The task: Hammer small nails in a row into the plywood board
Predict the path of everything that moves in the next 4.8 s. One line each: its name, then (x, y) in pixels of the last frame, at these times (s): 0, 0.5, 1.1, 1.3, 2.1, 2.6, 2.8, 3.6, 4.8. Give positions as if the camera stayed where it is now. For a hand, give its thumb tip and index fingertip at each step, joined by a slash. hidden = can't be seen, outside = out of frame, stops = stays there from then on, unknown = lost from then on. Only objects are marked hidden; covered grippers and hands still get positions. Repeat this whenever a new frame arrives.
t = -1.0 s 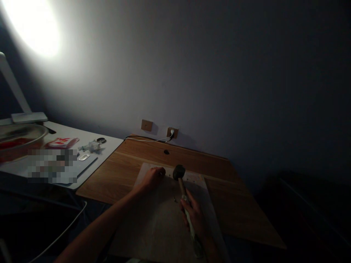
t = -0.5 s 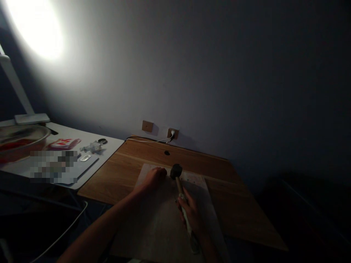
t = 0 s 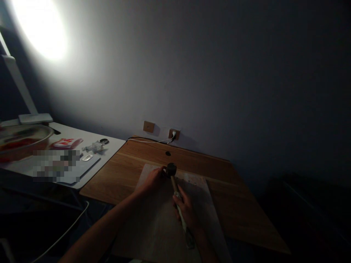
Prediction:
rubber mallet with pale handle: (177, 195) (177, 195) (195, 201) (193, 201) (182, 197) (175, 195) (177, 195) (173, 194) (194, 198)
left hand: (163, 177)/(167, 172) (163, 177)/(167, 171) (176, 193)/(178, 192) (172, 189)/(177, 190) (158, 177)/(163, 176) (158, 176)/(162, 176) (158, 176)/(162, 176) (158, 176)/(162, 171) (177, 204)/(179, 204)
right hand: (173, 193)/(175, 184) (172, 194)/(174, 184) (190, 199)/(192, 192) (188, 199)/(190, 192) (177, 195)/(179, 186) (171, 193)/(171, 184) (172, 192)/(173, 184) (168, 193)/(169, 184) (188, 196)/(189, 189)

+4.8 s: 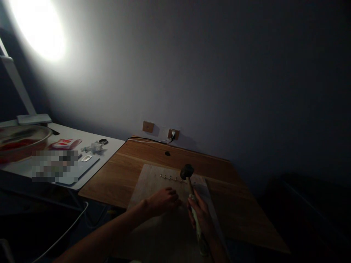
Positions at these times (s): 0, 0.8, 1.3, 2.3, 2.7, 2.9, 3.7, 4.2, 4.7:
rubber mallet with pale handle: (193, 198) (175, 196) (167, 191) (188, 210) (183, 217) (178, 216) (173, 215) stops
plywood board: (170, 212) (170, 212) (170, 212) (170, 212) (170, 212) (170, 212) (170, 211) (216, 208) (227, 208)
left hand: (176, 204)/(178, 205) (151, 177)/(157, 175) (152, 176)/(157, 168) (154, 176)/(157, 167) (154, 173)/(158, 170) (154, 174)/(156, 174) (137, 213)/(143, 214) (190, 216)/(193, 213) (207, 220)/(211, 212)
right hand: (187, 196)/(188, 189) (170, 195)/(170, 185) (160, 190)/(162, 180) (185, 210)/(180, 208) (180, 212)/(176, 213) (171, 212)/(170, 215) (205, 238)/(198, 225) (253, 235)/(249, 228) (276, 235)/(277, 232)

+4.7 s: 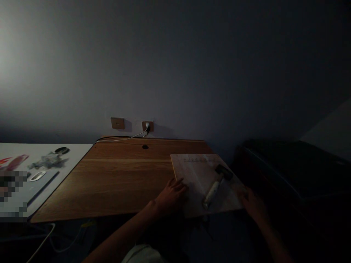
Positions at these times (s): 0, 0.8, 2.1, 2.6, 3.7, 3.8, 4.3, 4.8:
plywood board: (204, 183) (168, 191) (148, 202) stops
left hand: (186, 199)/(190, 191) (138, 208)/(145, 202) (124, 174)/(128, 173) (125, 172)/(128, 171) (132, 172)/(133, 173) (133, 172)/(132, 173) (127, 160)/(127, 164) (134, 174)/(137, 171)
right hand: (241, 191)/(242, 188) (211, 202)/(213, 197) (165, 167)/(166, 164) (170, 158)/(170, 157) (161, 159)/(162, 158) unknown

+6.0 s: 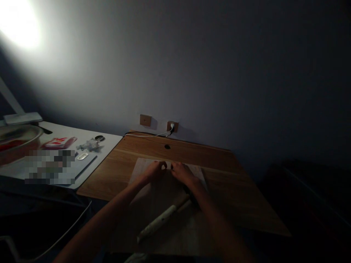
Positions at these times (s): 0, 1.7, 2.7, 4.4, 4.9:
plywood board: (167, 202) (167, 202) (167, 202) (134, 185) (142, 188)
bunch of small nails: hidden (166, 172) (169, 180) (175, 191) (175, 191)
right hand: (168, 171)/(170, 166) (166, 165)/(161, 161) (194, 187)/(191, 185) (165, 207)/(163, 196) (178, 201)/(177, 195)

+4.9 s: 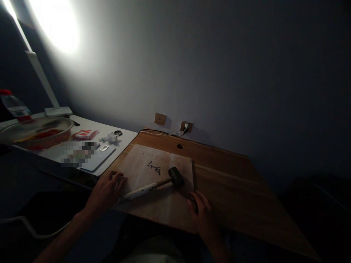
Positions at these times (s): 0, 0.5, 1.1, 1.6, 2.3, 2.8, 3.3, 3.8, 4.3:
rubber mallet with pale handle: (156, 185) (156, 185) (156, 185) (221, 219) (267, 229) (264, 222) (255, 219) (258, 219) (259, 218)
plywood board: (156, 183) (185, 202) (187, 204) stops
left hand: (125, 180)/(124, 178) (146, 199)/(152, 192) (165, 182)/(169, 180) (173, 171)/(174, 174) (191, 178)/(194, 177) (204, 193)/(207, 192) (207, 177)/(210, 176) stops
right hand: (190, 199)/(189, 194) (232, 219)/(229, 214) (211, 216)/(206, 208) (184, 213)/(179, 213) (218, 226)/(215, 214) (228, 220)/(239, 206) (224, 217)/(225, 208) stops

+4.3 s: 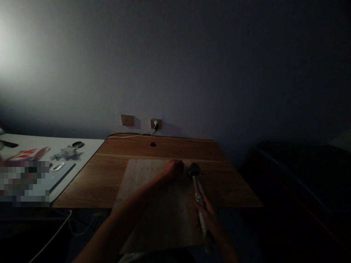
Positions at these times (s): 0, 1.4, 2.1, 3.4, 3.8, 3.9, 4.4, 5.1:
rubber mallet with pale handle: (199, 198) (198, 198) (198, 197) (194, 189) stops
right hand: (193, 200)/(196, 193) (192, 200)/(195, 194) (192, 197)/(194, 195) (188, 188)/(190, 188) stops

